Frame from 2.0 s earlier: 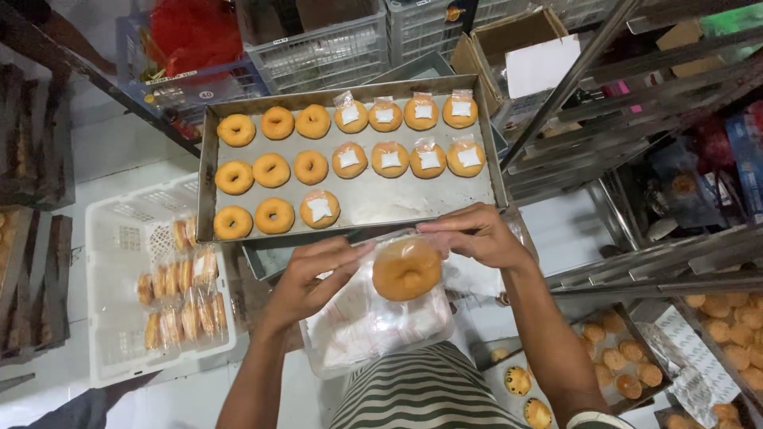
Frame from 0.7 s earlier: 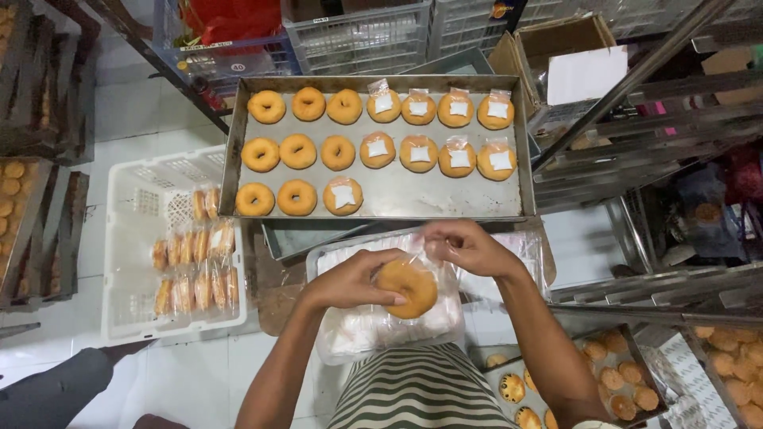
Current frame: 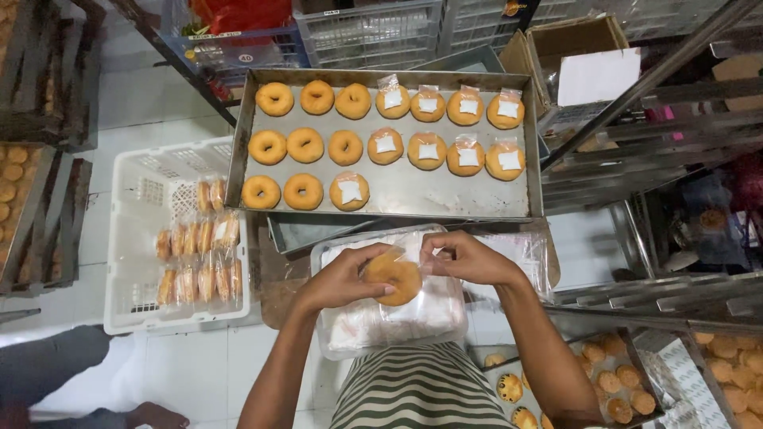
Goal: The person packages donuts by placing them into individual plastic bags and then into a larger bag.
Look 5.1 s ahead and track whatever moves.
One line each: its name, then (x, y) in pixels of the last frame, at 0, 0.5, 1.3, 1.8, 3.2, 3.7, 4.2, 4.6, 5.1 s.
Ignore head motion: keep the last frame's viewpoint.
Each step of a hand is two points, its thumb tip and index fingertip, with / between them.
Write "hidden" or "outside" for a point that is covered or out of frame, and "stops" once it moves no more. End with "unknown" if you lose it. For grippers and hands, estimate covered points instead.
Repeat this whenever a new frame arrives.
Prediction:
donut in a clear wrapper: (392, 278) (389, 277) (392, 293) (271, 265) (215, 217) (217, 212) (218, 213) (228, 220) (228, 220)
left hand: (390, 291)/(399, 257) (387, 293)/(396, 258) (388, 304)/(396, 280) (269, 267)/(267, 254) (236, 233)/(216, 234) (227, 225)/(224, 234) (227, 215)/(218, 213) (372, 253)/(368, 240) (382, 246)/(380, 248)
right hand: (421, 269)/(428, 264) (412, 257)/(414, 254) (404, 260)/(406, 259) (408, 255)/(402, 259) (419, 283)/(413, 288) (421, 285)/(415, 289) (428, 284)/(419, 279) (486, 279)/(477, 284) (484, 337)/(504, 319)

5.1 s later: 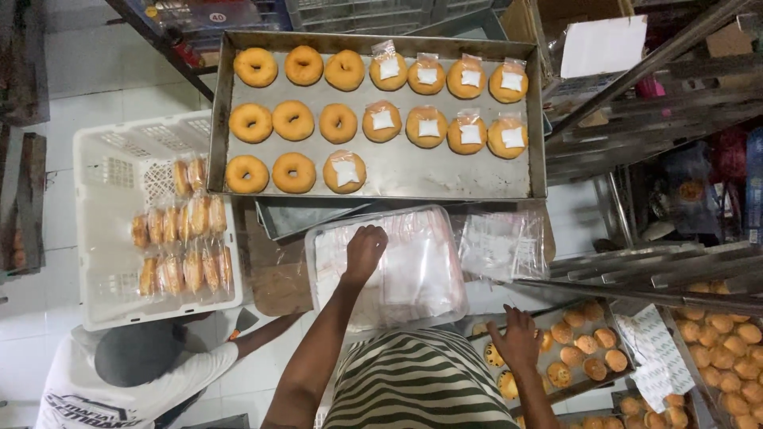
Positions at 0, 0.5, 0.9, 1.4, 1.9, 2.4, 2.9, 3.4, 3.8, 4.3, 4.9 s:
donut with a sugar packet: (345, 172) (345, 172) (345, 172) (345, 172) (345, 172) (345, 172) (345, 172) (335, 169) (339, 175) (377, 174) (382, 264)
small clear plastic bag: hidden (409, 264) (405, 267) (406, 260) (396, 261) (394, 243) (391, 264) (375, 278) (362, 277) (340, 262) (369, 274)
left hand: (384, 238)/(383, 240) (392, 239)/(400, 238) (392, 244)/(394, 239) (379, 242)/(380, 236) (356, 228)/(376, 225) (392, 249)/(403, 237) (373, 260)/(376, 254) (363, 261)/(364, 255) (348, 262)/(350, 258) (331, 248)/(321, 242) (357, 248)/(354, 236)
right hand: (487, 325)/(507, 306) (465, 269)/(471, 250) (426, 250)/(421, 237) (431, 234)/(433, 225) (416, 255)/(417, 261) (395, 245)/(400, 240) (385, 214)/(385, 209) (333, 156)/(339, 145) (326, 177)/(336, 166) (385, 168)/(385, 162) (400, 261)/(388, 254)

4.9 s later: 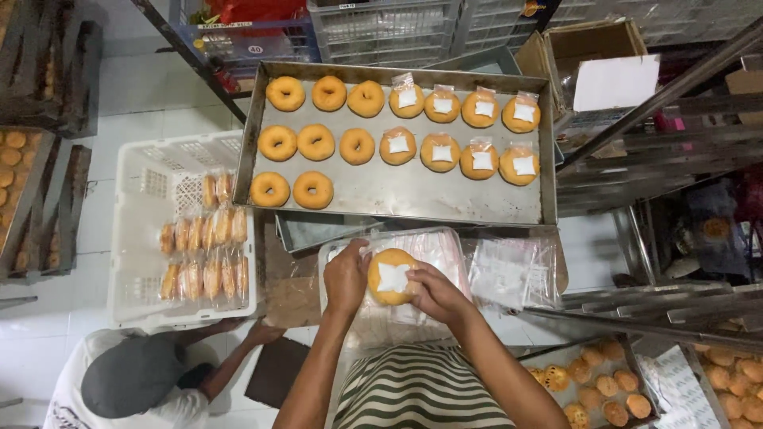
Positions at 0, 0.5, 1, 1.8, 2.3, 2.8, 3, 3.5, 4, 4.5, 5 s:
donut with a sugar packet: (392, 276) (398, 276) (401, 280) (393, 272) (392, 272) (398, 267) (398, 262) (410, 285) (420, 261) stops
small clear plastic bag: (379, 284) (390, 287) (396, 282) (392, 272) (391, 270) (400, 271) (403, 270) (409, 275) (419, 242) (416, 244) (417, 253)
left hand: (369, 258)/(367, 246) (385, 265)/(389, 252) (393, 273)/(401, 263) (406, 282)/(420, 272) (422, 295)/(420, 300) (393, 262)/(403, 248) (395, 254)/(405, 246) (399, 244)/(416, 241) (405, 256)/(403, 224) (399, 247)/(405, 245) (376, 246)/(394, 249)
right hand: (410, 273)/(399, 266) (406, 270)/(398, 269) (406, 272)/(398, 270) (413, 283)/(402, 287) (418, 278)/(405, 272) (402, 288)/(406, 266) (437, 285)/(432, 264) (410, 302)/(404, 271) (431, 252)/(424, 235) (433, 246)/(427, 230) (454, 238)/(429, 223)

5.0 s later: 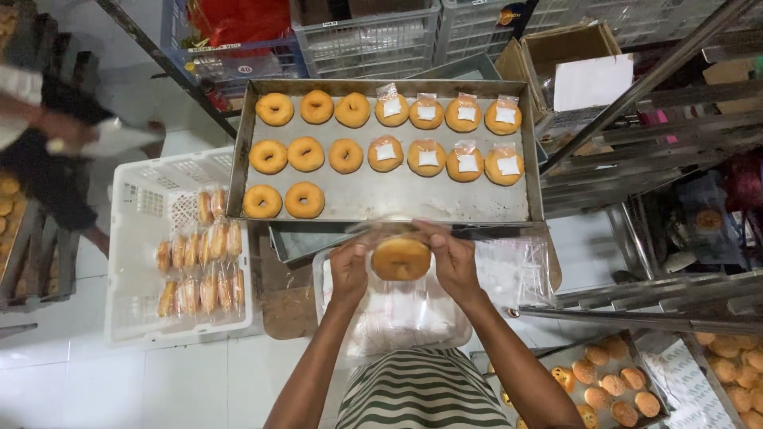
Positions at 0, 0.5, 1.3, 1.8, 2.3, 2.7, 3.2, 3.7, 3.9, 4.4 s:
donut with a sugar packet: (401, 259) (404, 267) (405, 282) (400, 286) (394, 276) (407, 275) (412, 282) (410, 272) (405, 279) (414, 295)
small clear plastic bag: (401, 250) (404, 258) (407, 274) (399, 278) (393, 270) (405, 267) (410, 278) (407, 272) (405, 278) (414, 291)
left hand: (360, 245)/(379, 248) (356, 237)/(379, 214) (394, 261)/(415, 246) (359, 255)/(379, 233) (342, 243)/(364, 217) (361, 256)/(375, 237) (358, 275)/(369, 283) (354, 274)/(356, 276) (392, 290)/(386, 231) (394, 318)/(404, 289)
right hand: (435, 233)/(411, 221) (443, 220)/(421, 232) (417, 232)/(413, 230) (498, 193)/(490, 197) (417, 252)/(412, 266) (440, 245)/(425, 238) (452, 254)/(441, 252) (442, 253)/(455, 268) (428, 261)/(443, 276) (428, 262)/(440, 279)

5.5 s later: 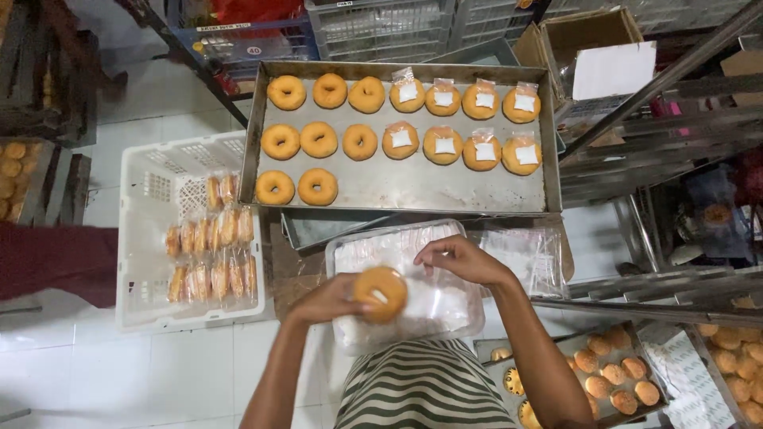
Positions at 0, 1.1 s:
donut with a sugar packet: (379, 294) (208, 217)
small clear plastic bag: (379, 293) (209, 216)
left hand: (379, 315)/(386, 292) (221, 234)/(194, 221)
right hand: (424, 258)/(419, 266) (488, 302)/(476, 302)

